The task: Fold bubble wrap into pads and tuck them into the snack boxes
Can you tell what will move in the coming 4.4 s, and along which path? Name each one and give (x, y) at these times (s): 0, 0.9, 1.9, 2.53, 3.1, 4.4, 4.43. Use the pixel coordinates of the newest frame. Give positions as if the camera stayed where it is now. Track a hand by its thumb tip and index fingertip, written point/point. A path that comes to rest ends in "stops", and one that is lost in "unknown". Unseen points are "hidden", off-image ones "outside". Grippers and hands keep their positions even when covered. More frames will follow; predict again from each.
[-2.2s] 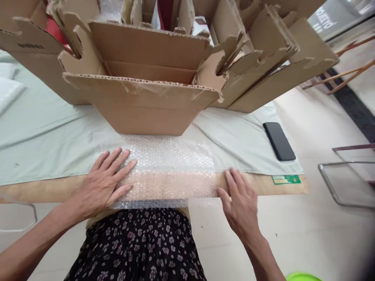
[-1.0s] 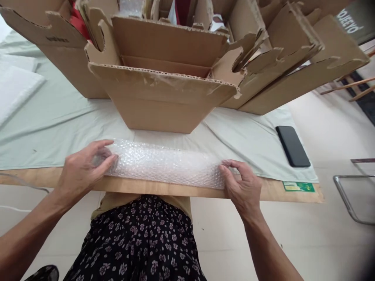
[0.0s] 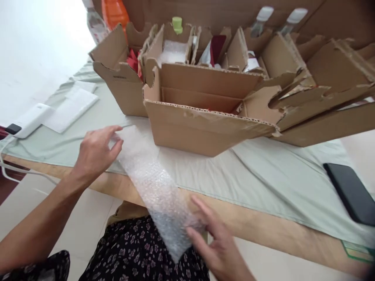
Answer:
clear bubble wrap sheet: (154, 190) (130, 149) (130, 153) (134, 155) (132, 169) (328, 77) (343, 69)
left hand: (121, 138)/(123, 129) (120, 173)/(120, 155) (121, 171)/(125, 163) (125, 162)/(126, 156) (126, 167)/(126, 156) (158, 181)/(166, 171) (158, 181)/(167, 173)
right hand: (191, 225)/(189, 194) (143, 179)/(148, 158) (143, 180)/(135, 174) (142, 175)/(137, 166) (139, 179)/(138, 165) unknown

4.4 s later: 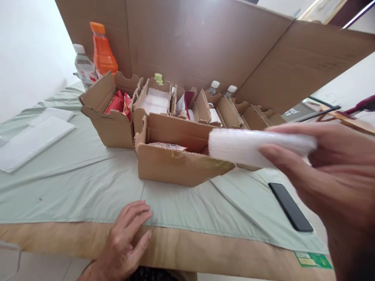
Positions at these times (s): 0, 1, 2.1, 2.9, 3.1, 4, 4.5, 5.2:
clear bubble wrap sheet: (260, 147) (194, 152) (191, 177) (96, 173) (93, 156) (83, 104) (89, 101) (91, 101)
cardboard box of snack packets: (179, 155) (179, 155) (170, 200) (44, 181) (49, 162) (61, 111) (69, 108) (65, 112)
left hand: (142, 226)/(152, 215) (140, 224)/(152, 217) (138, 230)/(130, 198) (19, 164)/(25, 146) unknown

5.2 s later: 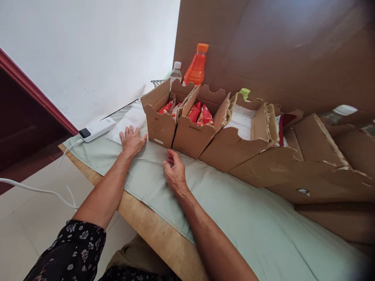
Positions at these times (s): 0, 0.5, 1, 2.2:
left hand: (145, 136)/(141, 130) (150, 148)/(148, 141) (180, 189)/(176, 172) (187, 218)/(188, 192)
right hand: (164, 162)/(164, 149) (152, 170)/(149, 166) (162, 223)/(160, 215) outside

